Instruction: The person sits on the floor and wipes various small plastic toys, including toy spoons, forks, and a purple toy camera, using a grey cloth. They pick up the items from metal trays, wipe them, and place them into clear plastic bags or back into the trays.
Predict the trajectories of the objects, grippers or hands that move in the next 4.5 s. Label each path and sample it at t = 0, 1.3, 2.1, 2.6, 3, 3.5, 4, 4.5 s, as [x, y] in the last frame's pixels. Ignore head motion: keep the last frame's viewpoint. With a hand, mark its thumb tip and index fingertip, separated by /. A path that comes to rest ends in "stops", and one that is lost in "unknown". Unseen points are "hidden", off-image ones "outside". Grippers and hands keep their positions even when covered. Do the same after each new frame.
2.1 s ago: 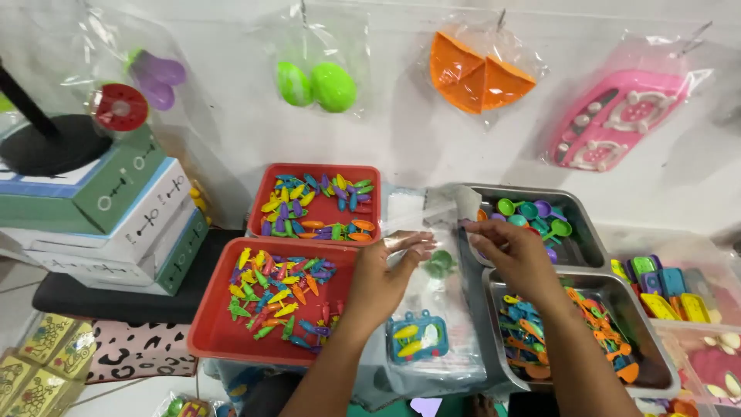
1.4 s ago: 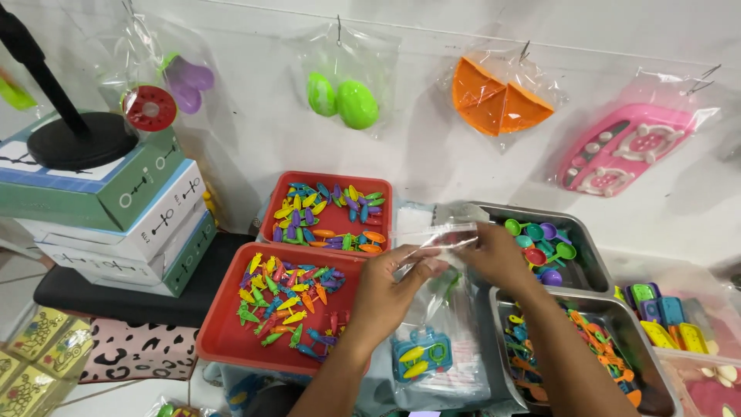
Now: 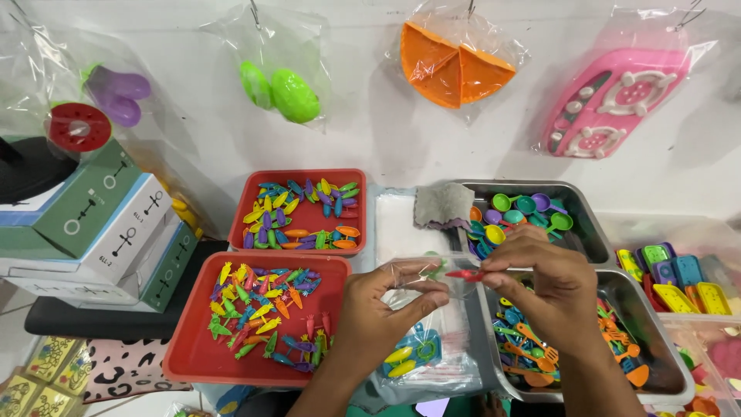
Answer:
clear plastic zip bag: [426, 319] [407, 289] [407, 292] [493, 209] [504, 217] [471, 231] [458, 250] [450, 262]
blue toy grill with yellow fish: [413, 352] [399, 349] [396, 349] [438, 304] [439, 301] [432, 300] [432, 298] [436, 295]
pair of red toy fish: [465, 276] [428, 269] [416, 301] [482, 243] [484, 250] [469, 287] stops
left hand: [443, 304]/[436, 269] [403, 284]/[410, 258] [404, 279]/[407, 261] [441, 336]/[439, 286] [443, 322]/[440, 299] [438, 321]/[434, 302] [442, 318]/[434, 294] [442, 307]/[435, 293]
right hand: [483, 284]/[487, 273] [418, 338]/[414, 322] [420, 348]/[412, 332] [468, 286]/[463, 275] [507, 257]/[505, 249] [480, 287]/[474, 270] [483, 262]/[478, 256] [473, 279]/[474, 262]

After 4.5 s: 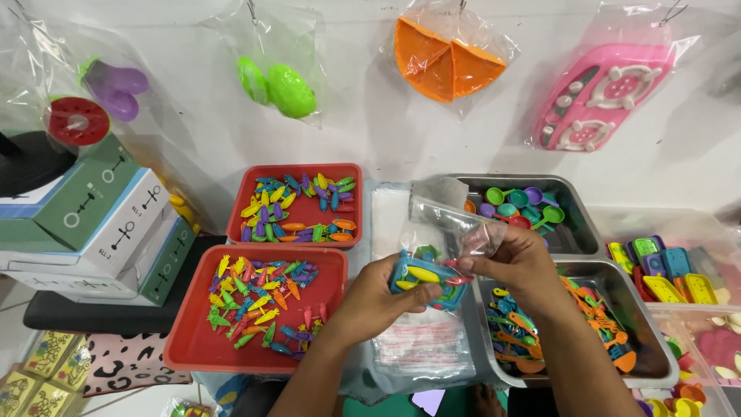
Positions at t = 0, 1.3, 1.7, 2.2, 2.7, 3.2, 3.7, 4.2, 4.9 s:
clear plastic zip bag: [443, 250] [438, 249] [444, 248] [446, 250] [442, 250] [435, 244] [438, 240] [409, 270] [415, 298]
blue toy grill with yellow fish: [430, 281] [427, 283] [428, 284] [428, 285] [426, 279] [425, 274] [429, 274] [422, 316] [412, 358]
pair of red toy fish: [457, 273] [448, 260] [448, 273] [448, 285] [445, 277] [443, 275] [446, 280] [442, 314] [427, 364]
left hand: [435, 292]/[429, 280] [434, 290]/[425, 287] [437, 291]/[430, 289] [437, 288]/[432, 286] [431, 274]/[431, 279] [425, 268]/[425, 276] [424, 265]/[429, 268] [390, 234]/[396, 209] [410, 256]/[421, 245]
right hand: [465, 267]/[467, 250] [467, 253]/[461, 250] [472, 256]/[464, 239] [459, 282]/[451, 243] [457, 265]/[451, 230] [457, 259]/[448, 230] [467, 238]/[460, 229] [431, 261]/[419, 277] [448, 267]/[441, 263]

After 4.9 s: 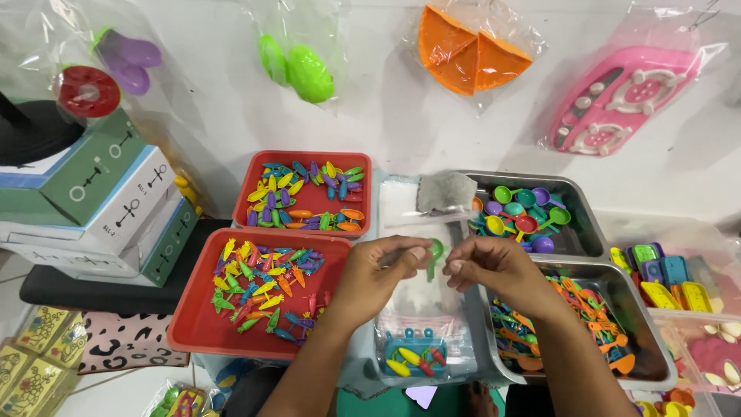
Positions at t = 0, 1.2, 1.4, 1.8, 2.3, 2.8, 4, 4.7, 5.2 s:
clear plastic zip bag: [421, 295] [414, 294] [415, 296] [421, 298] [431, 314] [431, 321] [424, 260] [365, 190] [405, 223]
blue toy grill with yellow fish: [416, 354] [408, 358] [409, 360] [413, 357] [422, 355] [423, 364] [421, 312] [386, 247] [412, 267]
pair of red toy fish: [431, 361] [425, 364] [425, 365] [430, 362] [436, 362] [439, 372] hidden [401, 244] [426, 269]
green toy pot: [434, 250] [442, 231] [443, 228] [470, 234] [469, 243] [460, 259] [402, 308] [348, 218] [376, 234]
green toy pan: hidden hidden hidden hidden [404, 254] [404, 254] [404, 254] [404, 254] [457, 277]
left hand: [419, 253]/[430, 243] [417, 253]/[427, 243] [420, 256]/[426, 241] [436, 268]/[437, 253] [450, 279]/[447, 267] [454, 286]/[454, 270] [433, 290]/[424, 209] [373, 217]/[367, 214] [407, 243]/[400, 228]
right hand: [454, 266]/[447, 261] [433, 250]/[441, 239] [461, 235]/[458, 209] [494, 244]/[493, 221] [479, 258]/[481, 242] [466, 271]/[461, 254] [444, 289]/[435, 280] [425, 269]/[429, 245] [432, 259]/[424, 241]

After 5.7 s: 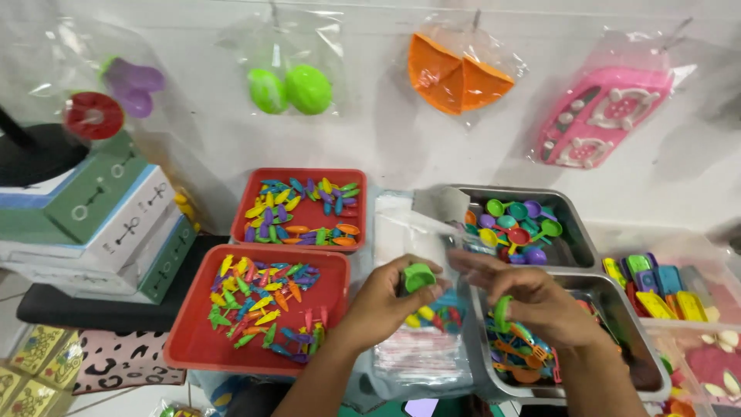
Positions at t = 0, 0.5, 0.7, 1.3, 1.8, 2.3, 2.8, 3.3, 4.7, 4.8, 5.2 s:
clear plastic zip bag: [426, 272] [447, 291] [444, 289] [420, 291] [421, 296] [428, 298] [429, 298] [427, 299] [440, 236] stops
blue toy grill with yellow fish: [433, 316] [438, 345] [435, 345] [420, 341] [418, 342] [421, 341] [422, 342] [420, 342] [430, 299] [428, 293] [428, 291]
pair of red toy fish: [447, 317] [453, 348] [451, 348] [437, 345] [435, 342] [437, 342] [438, 343] [436, 344] [446, 300] stops
green toy pot: [418, 277] [421, 315] [421, 315] [404, 320] [403, 322] [406, 321] [407, 323] [406, 324] [414, 281] [413, 278] [413, 275]
green toy pan: [502, 313] [478, 272] [485, 262] [517, 224] [465, 227] [459, 246] [476, 253] [461, 268] [448, 280] stops
left hand: [437, 292]/[438, 273] [433, 337]/[434, 325] [433, 335]/[431, 321] [416, 247]/[424, 237] [428, 262]/[432, 251] [436, 272]/[439, 252] [434, 271]/[440, 258] [434, 269]/[439, 257] [414, 253]/[429, 249] [414, 251]/[426, 248] [413, 248]/[417, 241]
right hand: [496, 314]/[496, 314] [473, 274]/[468, 261] [478, 264]/[476, 251] [529, 217]/[523, 209] [496, 246]/[503, 228] [488, 264]/[498, 239] [506, 262]/[503, 246] [470, 268]/[467, 249] [466, 251]/[461, 243] [468, 251]/[463, 243] [472, 253]/[472, 244]

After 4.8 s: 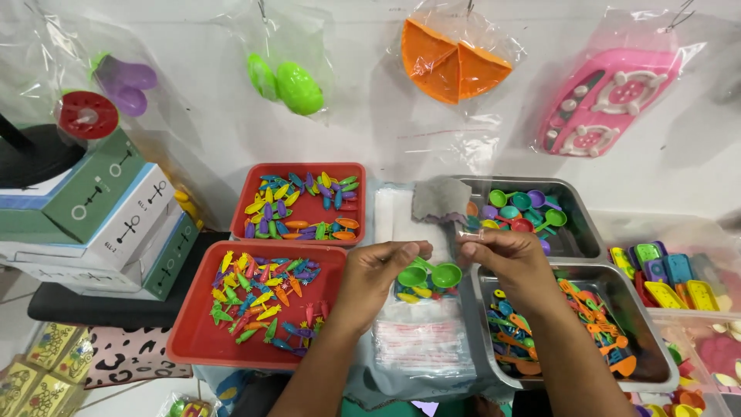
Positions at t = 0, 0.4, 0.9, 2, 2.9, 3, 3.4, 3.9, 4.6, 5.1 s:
clear plastic zip bag: [440, 226] [437, 228] [434, 223] [434, 291] [442, 237] [442, 236] [442, 237] [437, 242] [427, 258] [426, 275]
blue toy grill with yellow fish: [427, 290] [428, 288] [424, 282] [415, 318] [435, 268] [436, 268] [435, 271] [431, 274] [428, 291] [435, 303]
pair of red toy fish: [445, 292] [444, 292] [440, 286] [429, 329] [455, 272] [455, 271] [451, 280] [445, 284] [454, 277] [460, 283]
green toy pot: [412, 275] [413, 271] [409, 268] [400, 280] [414, 234] [414, 232] [418, 240] [418, 235] [406, 263] [406, 289]
green toy pan: [446, 275] [447, 275] [444, 270] [436, 294] [451, 233] [452, 233] [456, 241] [452, 239] [439, 254] [434, 271]
left hand: [413, 248]/[425, 244] [411, 245]/[416, 238] [397, 238]/[374, 204] [406, 247]/[402, 236] [420, 262]/[418, 240] [420, 262]/[418, 239] [426, 264]/[419, 239] [427, 261]/[416, 234] [387, 232]/[389, 225] [403, 259]/[397, 220]
right hand: [468, 248]/[463, 239] [472, 250]/[472, 240] [472, 248]/[488, 217] [464, 310]/[449, 245] [520, 217]/[491, 269] [524, 218]/[484, 263] [452, 267]/[469, 268] [437, 281]/[439, 249] [435, 296]/[433, 272] [451, 303]/[436, 274]

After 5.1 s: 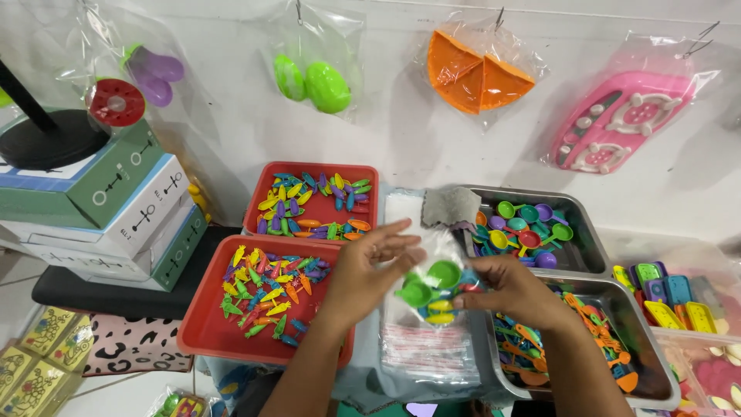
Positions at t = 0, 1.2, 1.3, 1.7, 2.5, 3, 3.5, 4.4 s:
clear plastic zip bag: [435, 278] [442, 278] [452, 283] [475, 330] [435, 337] [396, 381] outside outside
blue toy grill with yellow fish: [443, 306] [459, 309] [465, 316] [479, 354] [457, 378] [402, 416] outside outside
pair of red toy fish: [469, 288] hidden hidden hidden [479, 361] [424, 416] outside hidden
green toy pot: [415, 291] [420, 281] [426, 286] [422, 302] [414, 341] [379, 379] outside outside
green toy pan: [443, 275] [450, 264] [453, 273] [452, 287] [451, 321] [411, 375] outside outside
left hand: [419, 260]/[414, 221] [416, 275]/[452, 260] [421, 278]/[456, 266] [419, 322]/[461, 274] [409, 340]/[447, 317] outside/[397, 416] outside outside
right hand: [459, 307]/[445, 278] [470, 294]/[475, 306] [482, 305]/[508, 251] [484, 412]/[471, 300] [493, 331]/[532, 258] [424, 377]/[440, 297] [350, 336]/[344, 341] outside/[278, 405]

